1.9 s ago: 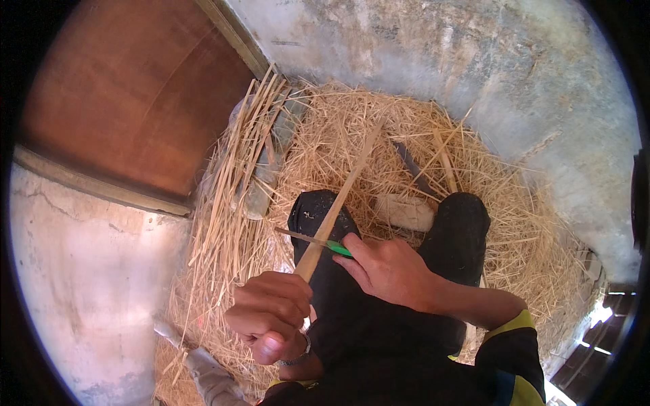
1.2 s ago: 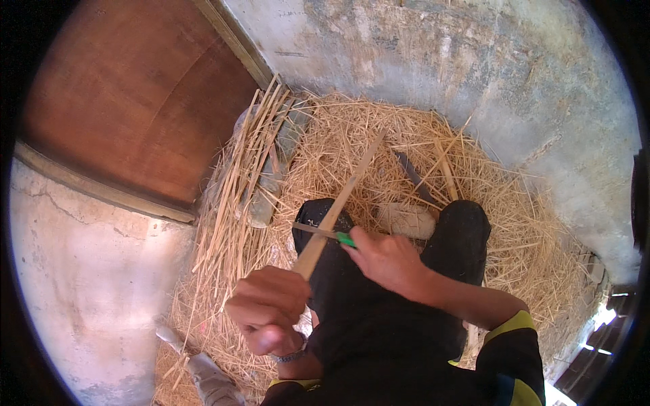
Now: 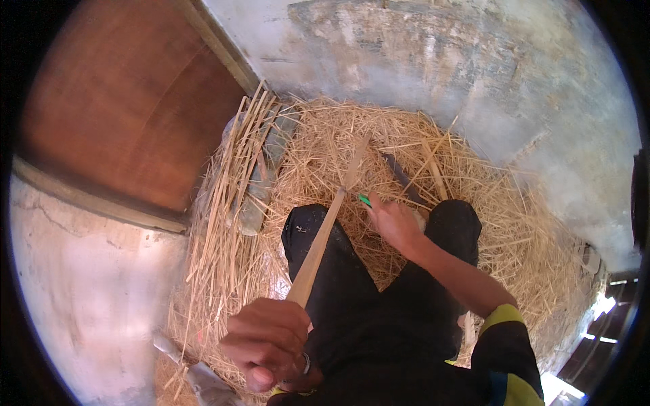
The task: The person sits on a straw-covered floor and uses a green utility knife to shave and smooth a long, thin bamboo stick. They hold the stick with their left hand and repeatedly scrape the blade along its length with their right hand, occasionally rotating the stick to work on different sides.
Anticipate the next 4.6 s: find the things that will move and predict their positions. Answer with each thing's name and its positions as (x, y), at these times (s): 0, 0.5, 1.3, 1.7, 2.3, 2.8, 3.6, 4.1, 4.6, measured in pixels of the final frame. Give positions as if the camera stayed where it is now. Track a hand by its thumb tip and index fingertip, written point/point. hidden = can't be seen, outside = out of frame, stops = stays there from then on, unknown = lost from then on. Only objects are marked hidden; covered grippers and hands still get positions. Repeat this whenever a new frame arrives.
long thin bamboo stick: (329, 221) (323, 219) (324, 230) (315, 230) (314, 227) (309, 230) stops
green utility knife: (365, 200) (343, 211) (406, 185) (338, 245) (333, 237) (325, 256) (355, 219) (335, 230) (348, 212)
left hand: (264, 370)/(288, 355) (232, 338)/(272, 345) (208, 395)/(263, 377) (207, 356)/(252, 353) (205, 326)/(243, 329) (207, 325)/(246, 329) (205, 320)/(242, 323) (197, 310)/(231, 319) (199, 321)/(237, 327)
right hand: (365, 215)/(375, 207) (360, 211)/(368, 204) (400, 196)/(403, 186) (340, 253)/(349, 244) (332, 253)/(343, 247) (331, 264)/(345, 255) (351, 234)/(362, 226) (338, 240)/(349, 234) (353, 223)/(362, 213)

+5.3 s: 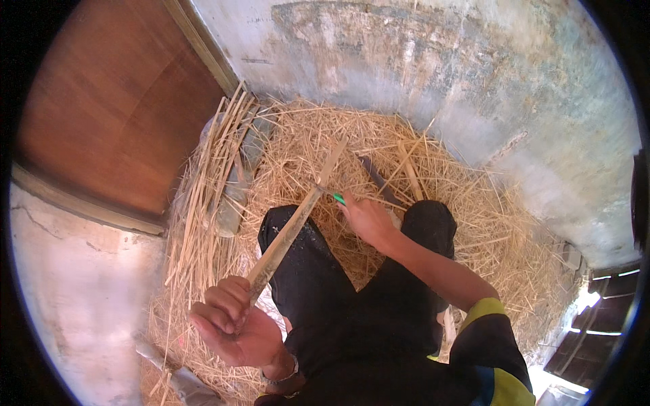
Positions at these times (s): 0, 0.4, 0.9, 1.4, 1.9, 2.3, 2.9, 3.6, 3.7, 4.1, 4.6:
long thin bamboo stick: (298, 220) (315, 232) (298, 241) (302, 241) (300, 234) (297, 239) (261, 277) (262, 257) (266, 258) (258, 253) (259, 261)
green utility knife: (338, 199) (380, 181) (331, 248) (370, 197) (344, 205) (337, 207) (320, 239) (320, 235) (346, 223) (350, 227) (317, 233)
left hand: (188, 320)/(228, 327) (204, 361)/(246, 368) (212, 378)/(251, 375) (223, 381)/(251, 373) (215, 379)/(251, 374) (226, 381)/(256, 372) unknown
right hand: (344, 208)/(352, 200) (374, 197)/(377, 188) (332, 257)/(340, 245) (359, 213)/(367, 207) (348, 216)/(352, 210) (338, 213)/(348, 207) (323, 249)/(334, 237) (326, 248)/(336, 242) (336, 237)/(345, 232) (342, 237)/(350, 228) (320, 248)/(329, 238)

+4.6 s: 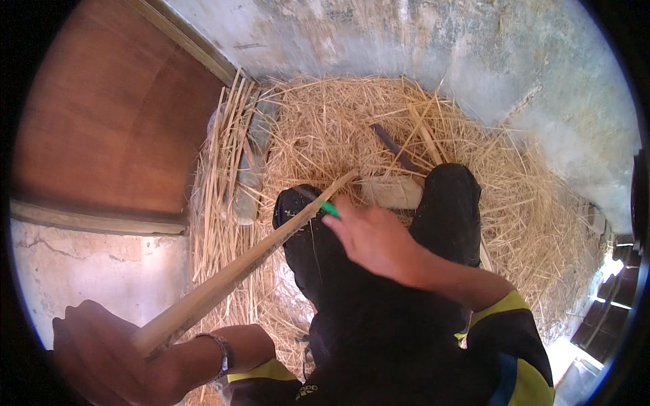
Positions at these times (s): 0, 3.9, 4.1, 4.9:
long thin bamboo stick: (266, 247) hidden (236, 178) (299, 205)
green utility knife: (329, 208) (370, 170) (372, 182) (316, 254)
right hand: (333, 225)/(344, 213) (368, 176)/(377, 186) (367, 192)/(373, 195) (316, 272)/(330, 258)

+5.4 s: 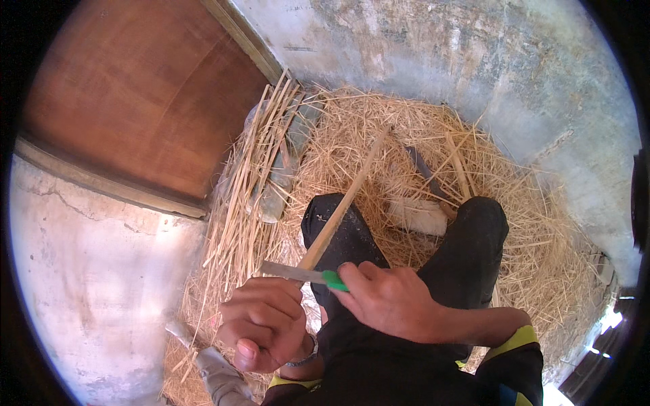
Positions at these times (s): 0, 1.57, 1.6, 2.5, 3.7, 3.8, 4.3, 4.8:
long thin bamboo stick: (340, 213) (338, 212) (338, 212) (333, 226) (325, 229) (331, 229) (338, 223) (336, 223)
green utility knife: (331, 279) (337, 248) (340, 247) (370, 218) (353, 258) (376, 227) (350, 268) (376, 227)
left hand: (239, 348)/(268, 338) (204, 332)/(248, 340) (200, 344)/(244, 351) (193, 337)/(240, 352) (247, 378)/(256, 363) (260, 381)/(263, 364) (285, 388)/(279, 367) (279, 397)/(277, 374)
right hand: (342, 279)/(362, 272) (341, 262)/(358, 253) (342, 264)/(359, 255) (363, 237)/(376, 231) (359, 260)/(373, 251) (368, 249)/(382, 242) (354, 266)/(368, 256) (370, 246)/(382, 236)

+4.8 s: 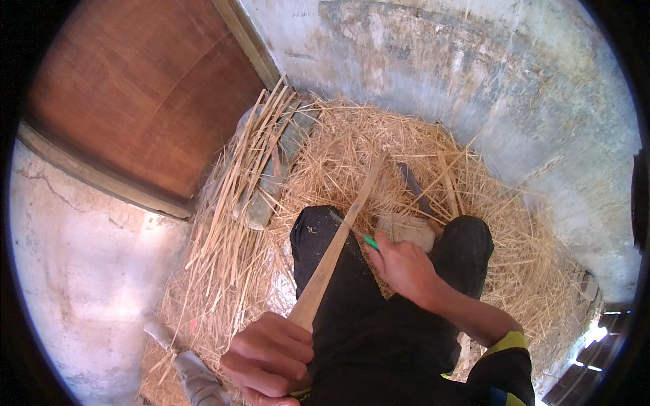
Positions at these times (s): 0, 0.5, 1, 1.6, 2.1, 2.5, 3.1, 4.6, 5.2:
long thin bamboo stick: (339, 240) (340, 239) (338, 239) (352, 233) (342, 237) (339, 245) (341, 242) (337, 240) (329, 234)
green utility knife: (370, 242) (357, 249) (353, 251) (361, 249) (355, 236) (373, 216) (371, 224) (357, 231) (347, 264)
left hand: outside/(274, 387) (292, 402)/(271, 376) (288, 405)/(273, 382) outside/(271, 379) (277, 388)/(263, 367) (269, 390)/(264, 371) (268, 388)/(271, 374) (219, 355)/(252, 360) (188, 336)/(230, 352)
right hand: (362, 260)/(375, 251) (353, 262)/(368, 255) (357, 259)/(365, 248) (360, 250)/(371, 244) (357, 246)/(368, 238) (373, 219)/(381, 211) (372, 234)/(379, 225) (369, 237)/(376, 231) (354, 267)/(360, 258)

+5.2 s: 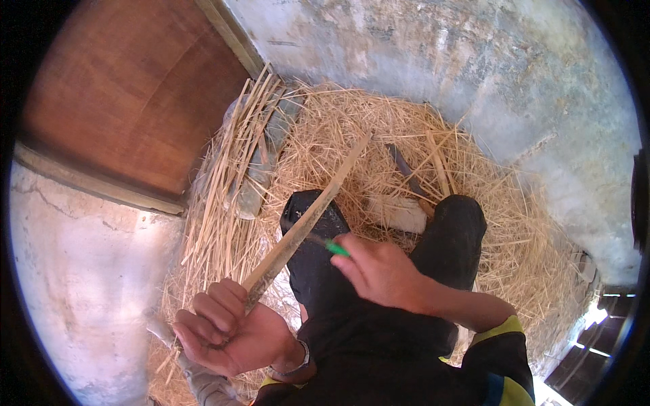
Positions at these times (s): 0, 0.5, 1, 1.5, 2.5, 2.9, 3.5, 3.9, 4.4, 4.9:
long thin bamboo stick: (310, 217) (311, 222) (312, 222) (333, 224) (326, 221) (326, 225) (317, 225) (322, 220) (324, 226) (323, 218)
green utility knife: (335, 249) (355, 202) (357, 203) (337, 252) (364, 214) (368, 211) (355, 209) (347, 234) (361, 211) (359, 204)
left hand: (174, 328)/(217, 343) (180, 328)/(222, 341) (190, 337)/(229, 346) (291, 386)/(283, 364) (278, 393)/(271, 362) (288, 397)/(273, 362) (282, 390)/(271, 360) (287, 395)/(274, 360) (303, 401)/(277, 365) (274, 389)/(259, 355)
right hand: (342, 251)/(348, 242) (352, 214)/(363, 213) (358, 216)/(368, 211) (340, 262)/(354, 250) (359, 232)/(371, 228) (363, 222)/(377, 216) (359, 224)/(373, 220) (353, 236)/(366, 230) (361, 225)/(374, 219) (359, 217)/(369, 211)

